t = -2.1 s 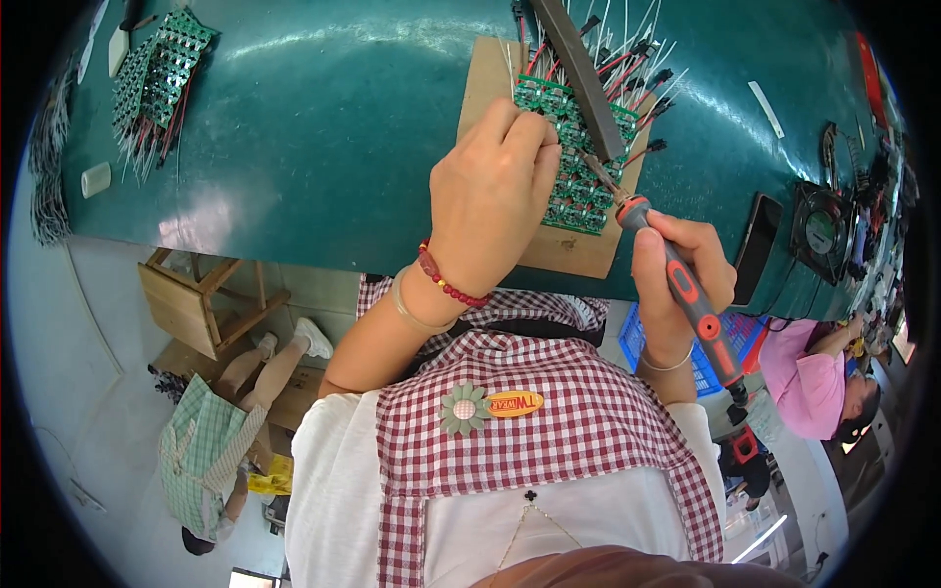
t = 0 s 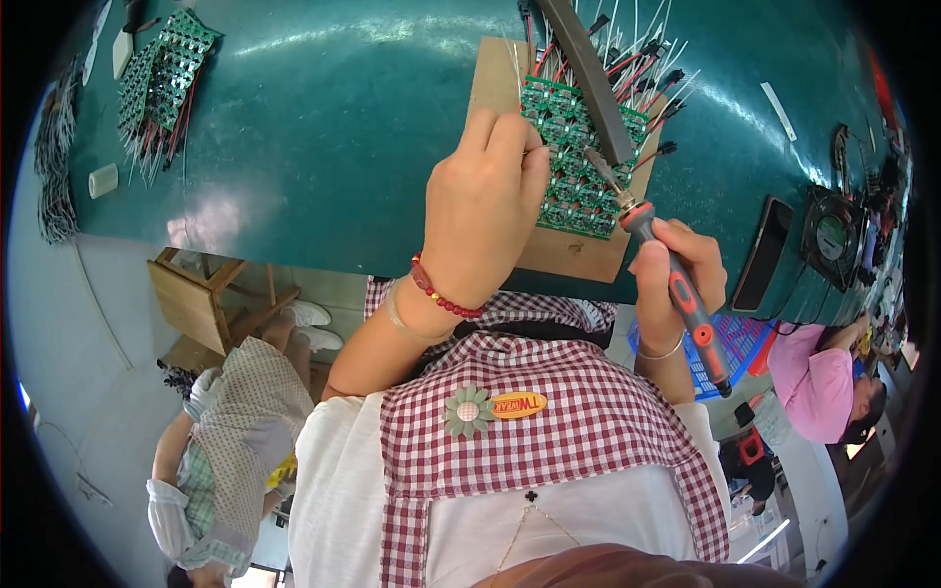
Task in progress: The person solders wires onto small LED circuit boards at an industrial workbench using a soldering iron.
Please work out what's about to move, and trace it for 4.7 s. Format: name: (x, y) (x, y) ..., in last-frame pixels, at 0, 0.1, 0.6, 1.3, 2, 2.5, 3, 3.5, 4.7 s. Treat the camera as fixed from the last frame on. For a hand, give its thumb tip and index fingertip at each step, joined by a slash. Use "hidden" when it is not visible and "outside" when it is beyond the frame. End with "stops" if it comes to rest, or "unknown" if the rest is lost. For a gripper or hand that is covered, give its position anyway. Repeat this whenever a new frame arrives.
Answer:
red and grey soldering iron: (663, 260) (659, 258) (691, 261) (701, 196) (697, 196) (666, 235) (648, 248) (649, 246) (740, 201)
left hand: (536, 154)/(525, 152) (541, 151)/(530, 149) (526, 156)/(514, 153) (539, 161)/(522, 166) (517, 162)/(510, 144) (521, 160)/(512, 141) (529, 154)/(514, 128) (526, 157)/(502, 127) (450, 192)/(436, 201)
right hand: (641, 244)/(658, 229) (635, 241)/(649, 226) (681, 247)/(689, 231) (672, 186)/(671, 169) (670, 186)/(669, 169) (640, 219)/(648, 201) (624, 236)/(637, 219) (626, 230)/(637, 214) (735, 226)/(723, 175)

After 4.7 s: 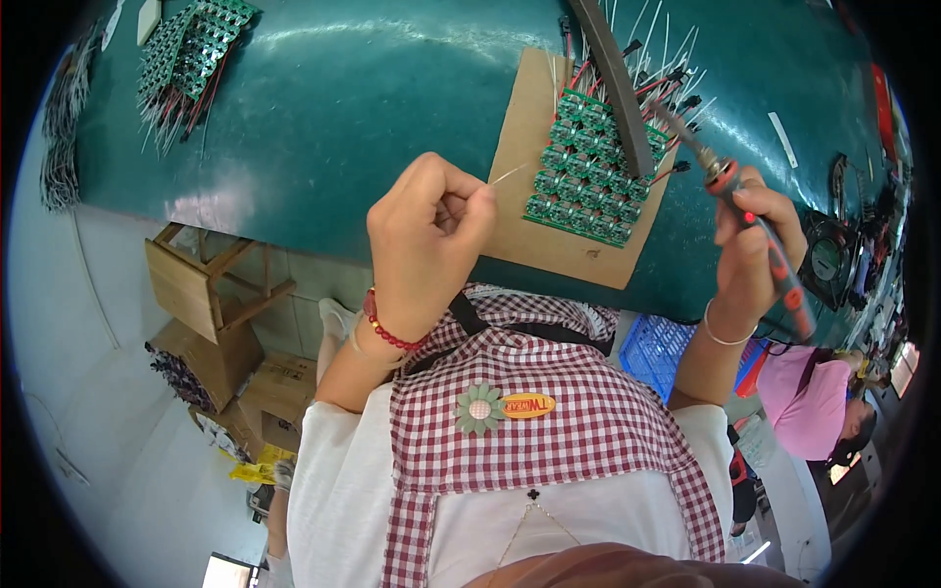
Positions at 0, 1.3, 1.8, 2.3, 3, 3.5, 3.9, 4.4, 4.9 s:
red and grey soldering iron: (748, 216) (702, 169) (704, 171) (731, 159) (660, 236) (652, 245) (659, 256) (674, 239) (653, 227)
thin solder wire: (507, 175) (531, 170) (531, 169) (513, 165) (522, 159) (531, 155) (522, 154) (528, 144) (546, 129)
left hand: (481, 190)/(467, 198) (514, 181)/(499, 193) (514, 181)/(497, 193) (500, 177)/(483, 189) (505, 170)/(488, 181) (514, 165)/(499, 175) (511, 165)/(496, 173) (518, 155)/(501, 165) (531, 140)/(515, 149)
right hand: (744, 238)/(734, 192) (683, 159)/(671, 151) (686, 160)/(678, 152) (713, 150)/(701, 143) (634, 219)/(643, 203) (627, 228)/(639, 211) (630, 234)/(645, 222) (648, 221)/(661, 207) (627, 210)/(639, 196)

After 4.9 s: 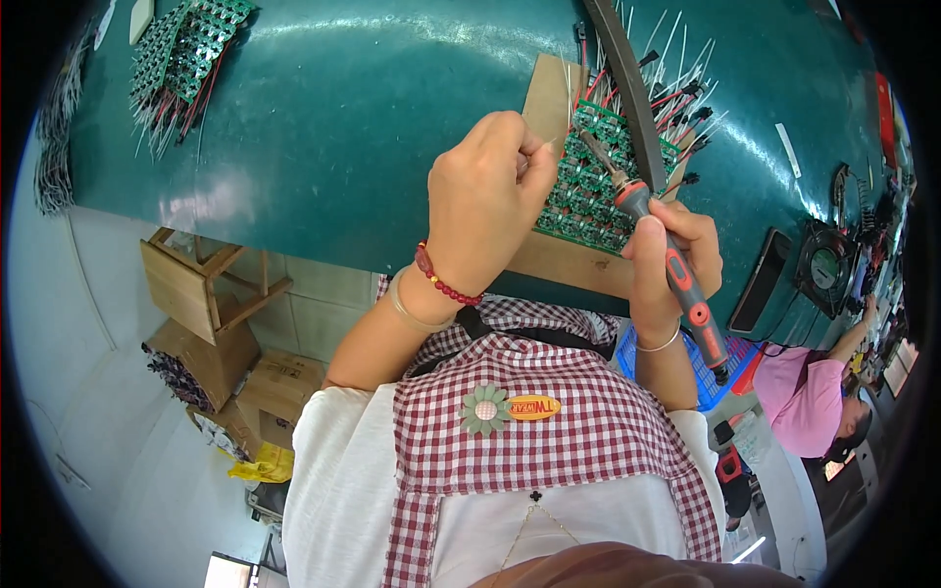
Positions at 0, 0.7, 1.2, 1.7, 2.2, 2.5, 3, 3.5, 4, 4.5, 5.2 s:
red and grey soldering iron: (662, 240) (659, 245) (694, 249) (715, 199) (721, 180) (729, 182) (719, 179) (721, 250) (687, 246) (682, 258) (691, 269)
left hand: (542, 149)/(526, 158) (546, 147)/(530, 155) (556, 150)/(540, 158) (567, 155)/(550, 159) (568, 143)/(557, 147) (562, 150)/(552, 145) (564, 139)/(556, 141) (563, 154)/(550, 155) (568, 154)/(556, 158) (574, 158)/(558, 162) (578, 161)/(565, 160)
right hand: (636, 221)/(650, 208) (634, 225)/(652, 214) (674, 227)/(685, 214) (697, 191)/(694, 175) (699, 175)/(693, 157) (712, 177)/(705, 158) (697, 173)/(691, 157) (700, 234)/(710, 213) (660, 227)/(673, 214) (659, 238)/(677, 225) (681, 251)/(693, 237)

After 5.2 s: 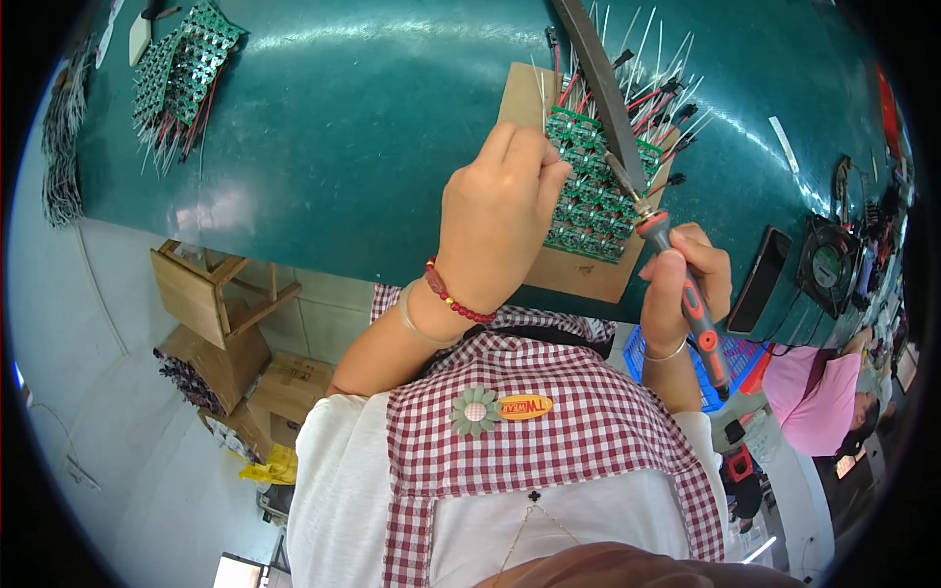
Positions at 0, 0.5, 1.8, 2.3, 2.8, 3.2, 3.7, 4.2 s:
red and grey soldering iron: (675, 270) (667, 262) (673, 275) (658, 268) (659, 275) (654, 270) (662, 269) (684, 283)
left hand: (556, 165)/(541, 165) (571, 166)/(559, 165) (568, 155)/(567, 151) (563, 152)/(561, 147) (573, 159)/(568, 158) (575, 159)/(571, 155) (568, 152)/(574, 132) (557, 155)/(558, 132)
right hand: (664, 252)/(676, 237) (647, 243)/(661, 232) (654, 254)/(671, 244) (639, 245)/(654, 235) (643, 253)/(660, 247) (637, 247)/(653, 241) (643, 246)/(658, 238) (668, 267)/(689, 253)

